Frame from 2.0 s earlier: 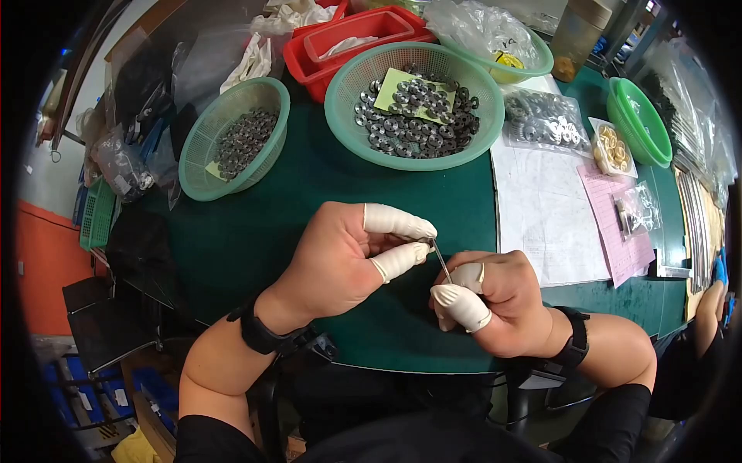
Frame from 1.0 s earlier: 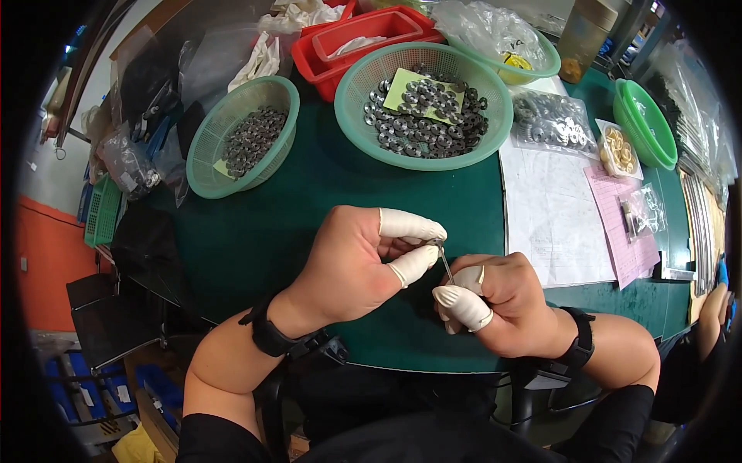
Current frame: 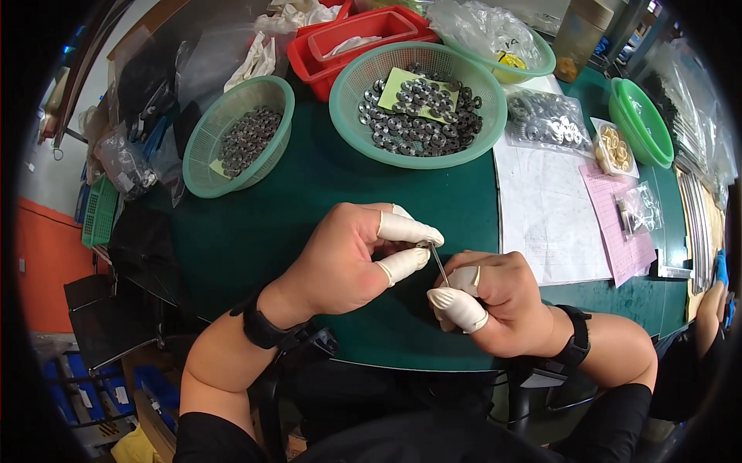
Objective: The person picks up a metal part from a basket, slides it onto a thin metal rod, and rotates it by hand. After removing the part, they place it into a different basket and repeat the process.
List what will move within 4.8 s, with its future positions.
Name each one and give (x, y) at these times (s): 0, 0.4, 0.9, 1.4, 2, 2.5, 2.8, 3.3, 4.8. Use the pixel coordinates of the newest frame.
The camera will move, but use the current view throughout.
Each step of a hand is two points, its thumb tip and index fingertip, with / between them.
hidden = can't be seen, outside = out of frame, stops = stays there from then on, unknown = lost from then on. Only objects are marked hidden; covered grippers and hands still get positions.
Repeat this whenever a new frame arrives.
thin metal rod: (442, 269) (445, 264) (443, 269) (432, 283) (444, 267) (441, 269) (440, 268) (422, 291) (432, 267)
left hand: (414, 259)/(436, 242) (418, 253)/(440, 232) (421, 254)/(440, 236) (416, 249)/(433, 230) (415, 254)/(433, 237) (412, 254)/(432, 239) (417, 254)/(436, 242) (406, 232)/(415, 228) (428, 178)/(437, 167)
right hand: (433, 300)/(456, 317) (439, 294)/(456, 317) (432, 303)/(447, 320) (433, 312)/(445, 330) (442, 295)/(454, 320) (430, 304)/(453, 320) (433, 296)/(449, 315) (420, 332)/(435, 336) (433, 301)/(442, 323)

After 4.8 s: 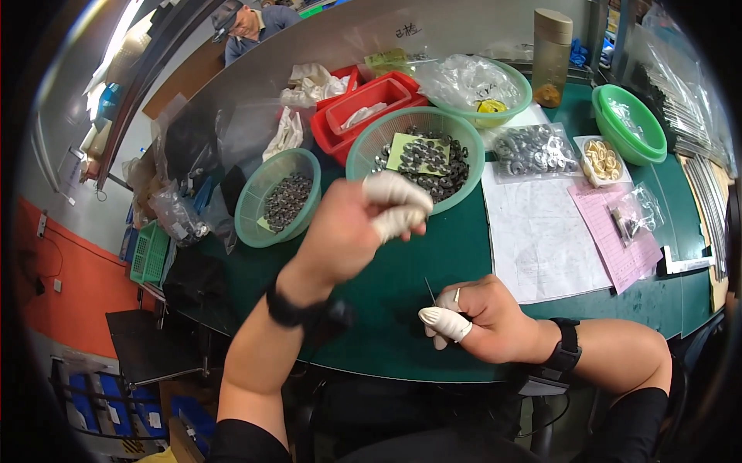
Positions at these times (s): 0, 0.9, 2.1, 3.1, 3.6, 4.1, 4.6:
thin metal rod: (430, 292) (444, 285) (444, 291) stops
left hand: (421, 224)/(428, 213) (430, 274)/(441, 258) (427, 287)/(439, 270) (423, 287)/(438, 272) (426, 285)/(437, 266) (421, 282)/(431, 265) (424, 287)/(433, 272)
right hand: (431, 318)/(443, 337) (444, 309)/(450, 328) (438, 315)/(457, 334) (433, 322)/(452, 333) (440, 316)/(456, 337) (430, 325)/(453, 339) (433, 322)/(452, 335)

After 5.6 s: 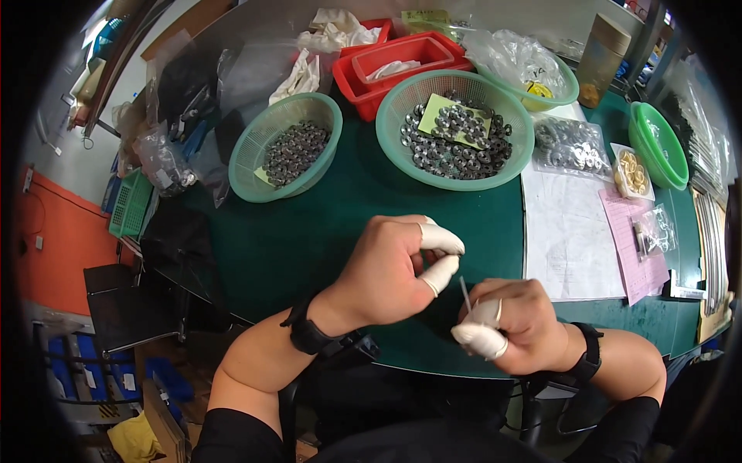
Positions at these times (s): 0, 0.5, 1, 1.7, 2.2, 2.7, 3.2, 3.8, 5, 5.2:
thin metal rod: (466, 296) (455, 288) (455, 288) (459, 283) (478, 274) (485, 274) (477, 277) stops
small round metal part: hidden hidden hidden (444, 180) (454, 240) (464, 248) (462, 250) (465, 250) (459, 250) (459, 252)
left hand: (445, 263)/(455, 247) (294, 130)/(292, 114) (473, 166)/(484, 154) (439, 189)/(444, 169) (452, 249)/(463, 230) (458, 257)/(471, 240) (458, 259)/(472, 239) (453, 260)/(466, 241) (451, 264)/(466, 244) (450, 265)/(465, 247)
right hand: (462, 324)/(478, 341) (454, 315)/(474, 337) (451, 315)/(474, 336) (460, 314)/(473, 334) (479, 307)/(485, 329) (486, 302)/(486, 326) (476, 301)/(482, 324) (477, 297)/(484, 322) (472, 302)/(480, 323) (471, 302)/(480, 324)

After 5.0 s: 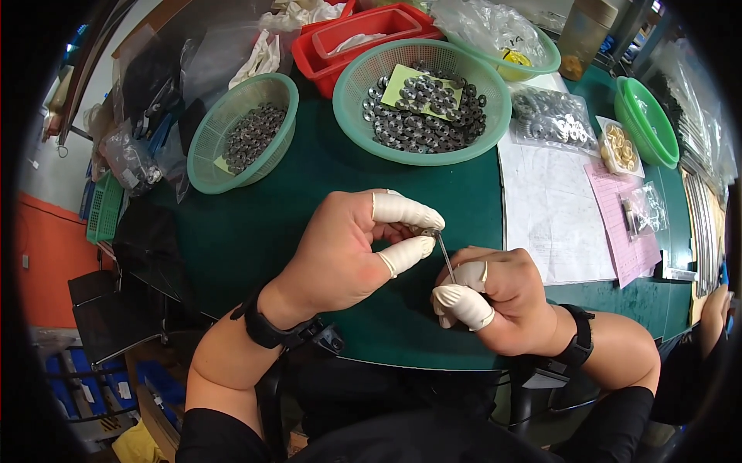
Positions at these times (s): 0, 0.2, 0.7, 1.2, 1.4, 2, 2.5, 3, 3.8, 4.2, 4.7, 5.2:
thin metal rod: (448, 262) (447, 263) (446, 264) (444, 265) (445, 263) (445, 265) (441, 282) (445, 261) (455, 263) (454, 260) (439, 290) (447, 248)
left hand: (422, 248)/(437, 225) (421, 249)/(437, 229) (427, 246)/(438, 230) (421, 252)/(437, 235) (419, 254)/(436, 234) (426, 250)/(442, 233) (417, 239)/(432, 220) (418, 248)/(437, 231) (433, 253)/(446, 238) (431, 249)/(445, 235) (398, 202)/(403, 189) (300, 122)/(297, 103)
right hand: (446, 292)/(456, 314) (445, 292)/(457, 314) (440, 298)/(456, 318) (436, 300)/(461, 318) (435, 300)/(461, 316) (444, 294)/(453, 320) (444, 304)/(456, 326) (448, 293)/(459, 319) (451, 289)/(469, 316) (447, 288)/(467, 316) (444, 312)/(460, 334) (454, 271)/(441, 292)

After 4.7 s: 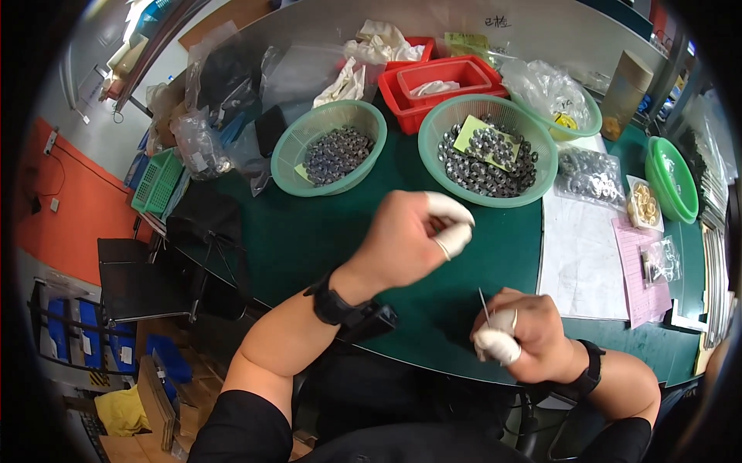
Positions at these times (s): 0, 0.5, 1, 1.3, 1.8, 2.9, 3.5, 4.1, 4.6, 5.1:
thin metal rod: (485, 307) (495, 274) (499, 246) (459, 256) (451, 265) (446, 272) (531, 221) (648, 166) (625, 135) (567, 133)
left hand: (461, 233)/(465, 223) (391, 154)/(389, 137) (449, 129)/(459, 114) (437, 123)/(443, 105) (437, 120)/(438, 102) (471, 138)/(476, 123) (466, 151)/(474, 140) (558, 336)/(550, 315) (575, 366)/(571, 350) (560, 356)/(553, 342)
right hand: (486, 323)/(495, 346) (498, 293)/(485, 310) (490, 259)/(474, 269) (419, 279)/(430, 271) (390, 293)/(421, 274) (387, 304)/(420, 290) (525, 233)/(506, 242) (634, 170)/(613, 165) (611, 149)/(585, 150) (561, 151)/(539, 164)

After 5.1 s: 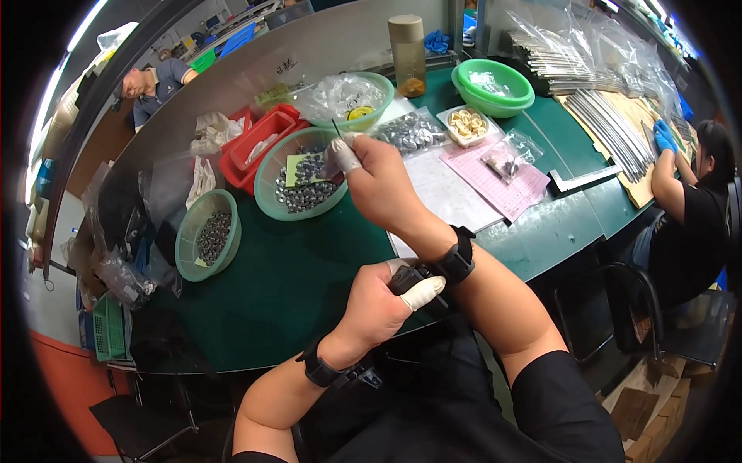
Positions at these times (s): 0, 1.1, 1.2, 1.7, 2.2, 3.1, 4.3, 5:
thin metal rod: (336, 128) (378, 131) (380, 131) (366, 147) (366, 149) (367, 152) (345, 190) (338, 214)
left hand: (440, 282)/(434, 277) (393, 261)/(385, 248) (430, 282)/(420, 272) (469, 283)/(465, 289) (470, 290)/(462, 298) (434, 283)/(430, 288) (301, 173)/(303, 163) (320, 253)/(324, 242)
right hand: (336, 146)/(330, 164) (382, 144)/(365, 166) (381, 144)/(364, 165) (365, 158)/(353, 180) (363, 165)/(352, 183) (362, 173)/(349, 189) (355, 191)/(357, 223) (352, 225)/(357, 253)

